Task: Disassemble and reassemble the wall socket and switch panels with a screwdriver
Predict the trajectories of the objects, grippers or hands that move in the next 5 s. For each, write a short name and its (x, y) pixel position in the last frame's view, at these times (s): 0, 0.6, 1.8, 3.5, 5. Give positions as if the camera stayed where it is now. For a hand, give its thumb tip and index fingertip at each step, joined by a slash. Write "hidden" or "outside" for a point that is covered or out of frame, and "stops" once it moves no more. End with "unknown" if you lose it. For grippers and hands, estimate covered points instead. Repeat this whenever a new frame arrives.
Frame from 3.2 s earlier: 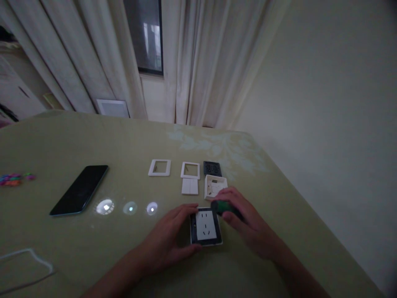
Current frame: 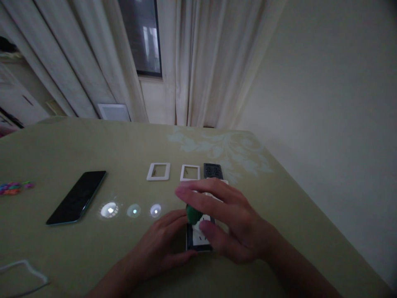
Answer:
green-handled screwdriver: (194, 214) (192, 221) (199, 218) (199, 225) hidden
right hand: (198, 226)/(178, 198) (195, 231)/(179, 203) (199, 230)/(182, 198) (195, 241)/(184, 213) unknown

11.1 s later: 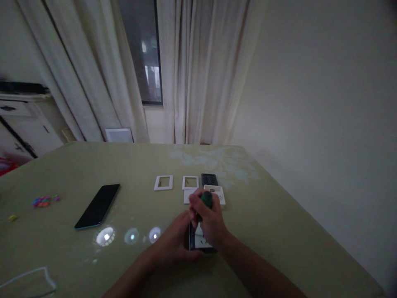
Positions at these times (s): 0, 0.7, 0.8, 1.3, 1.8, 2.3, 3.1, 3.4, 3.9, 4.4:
green-handled screwdriver: (203, 207) (237, 220) (236, 222) (231, 224) (230, 224) (231, 223) (232, 224) (230, 224) stops
right hand: (190, 195)/(194, 206) (235, 186)/(230, 202) (233, 187)/(229, 203) (226, 189)/(223, 205) stops

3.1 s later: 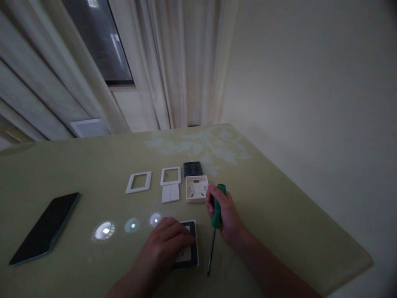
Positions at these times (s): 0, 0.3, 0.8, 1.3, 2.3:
green-handled screwdriver: (216, 224) (214, 225) (211, 225) (212, 223) (224, 208)
wall socket in white back box: (184, 247) (184, 246) (186, 246) (187, 249) (183, 238)
left hand: (189, 241)/(195, 244) (194, 248)/(197, 249) (195, 237)/(198, 245) (197, 245)/(197, 244) (186, 251)/(192, 224)
right hand: (208, 184)/(208, 200) (207, 184)/(207, 201) (205, 185)/(205, 202) (206, 184)/(206, 199) (231, 174)/(225, 188)

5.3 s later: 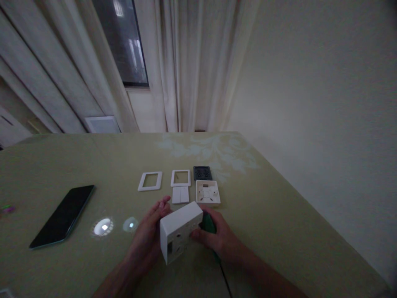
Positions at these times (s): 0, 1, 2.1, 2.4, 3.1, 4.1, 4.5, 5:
green-handled screwdriver: (215, 251) (227, 247) (222, 253) (222, 254) (217, 256) (216, 252) stops
wall socket in white back box: (181, 231) (184, 230) (184, 237) (185, 237) (182, 242) (178, 249) (178, 249) (180, 252)
left hand: (171, 204)/(169, 197) (185, 242)/(184, 206) (185, 256)/(195, 211) (187, 253)/(194, 212) (185, 261)/(190, 223) (164, 202)/(164, 192) (182, 219)/(184, 205) (187, 231)/(192, 239)
right hand: (190, 235)/(191, 215) (205, 227)/(191, 205) (196, 230)/(189, 212) (196, 229)/(190, 213) (194, 224)/(190, 219) (197, 215)/(196, 217) stops

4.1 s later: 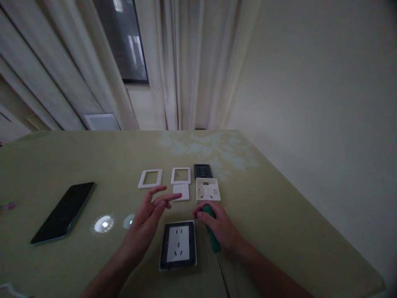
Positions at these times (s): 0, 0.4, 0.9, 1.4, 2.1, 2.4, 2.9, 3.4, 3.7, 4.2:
green-handled screwdriver: (216, 248) (216, 243) (216, 245) (216, 245) (215, 243) (214, 242) (215, 240) (217, 216) (199, 205) (190, 203)
wall socket in white back box: (178, 245) (178, 245) (181, 248) (182, 248) (187, 246) (188, 249) (188, 247) (181, 246) (182, 245) (175, 238)
left hand: (165, 198)/(165, 189) (182, 216)/(185, 202) (188, 228)/(193, 235) (190, 232)/(191, 240) (187, 238)/(189, 243) (188, 241)/(187, 244) (190, 238)/(188, 238) (191, 237)/(192, 224) (191, 264)/(194, 221) (176, 258)/(183, 215)
right hand: (197, 212)/(196, 213) (198, 208)/(198, 211) (198, 210)/(197, 211) (198, 210)/(197, 211) (198, 208)/(197, 209) (198, 207)/(198, 209) (201, 202)/(202, 206) (204, 171)/(204, 174) (191, 169)/(195, 174) (182, 182)/(184, 183)

